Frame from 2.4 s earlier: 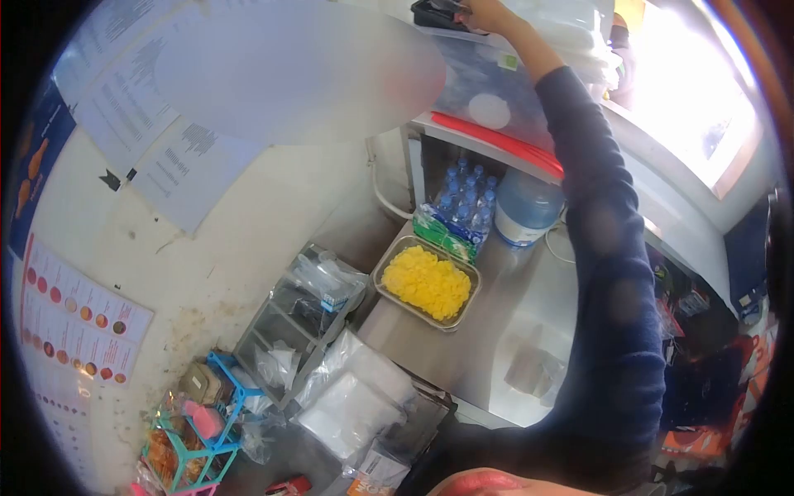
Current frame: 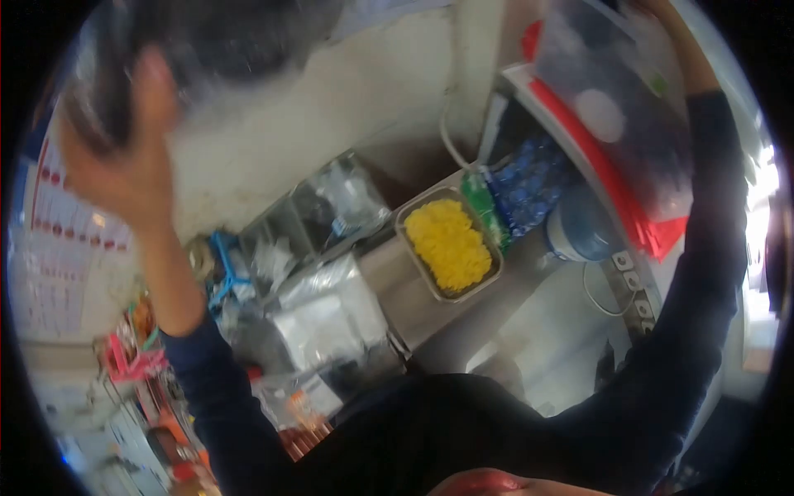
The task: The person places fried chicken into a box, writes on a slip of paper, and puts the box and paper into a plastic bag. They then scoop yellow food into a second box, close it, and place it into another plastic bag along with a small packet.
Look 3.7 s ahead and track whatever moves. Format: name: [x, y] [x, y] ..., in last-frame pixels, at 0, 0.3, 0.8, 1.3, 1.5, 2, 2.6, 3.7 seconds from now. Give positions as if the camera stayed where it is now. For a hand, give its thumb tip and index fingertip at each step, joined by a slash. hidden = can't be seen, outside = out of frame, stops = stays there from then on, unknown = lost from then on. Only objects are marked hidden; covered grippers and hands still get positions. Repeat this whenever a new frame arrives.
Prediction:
knotted clear plastic bag of dark items: [192, 56] [328, 286] [355, 309] [363, 311] [351, 315] [361, 369] [365, 379] [379, 321]
left hand: [158, 55]/[121, 57] [336, 319]/[338, 324] [352, 327]/[340, 305] [360, 310]/[359, 303] [358, 328]/[354, 324] [370, 401]/[371, 394] [347, 411]/[347, 408] [347, 313]/[361, 312]
right hand: outside [451, 141]/[419, 116] [371, 324]/[372, 303] [381, 306]/[366, 293] [382, 318]/[371, 304] [393, 393]/[378, 380] [415, 403]/[400, 395] [393, 314]/[394, 298]

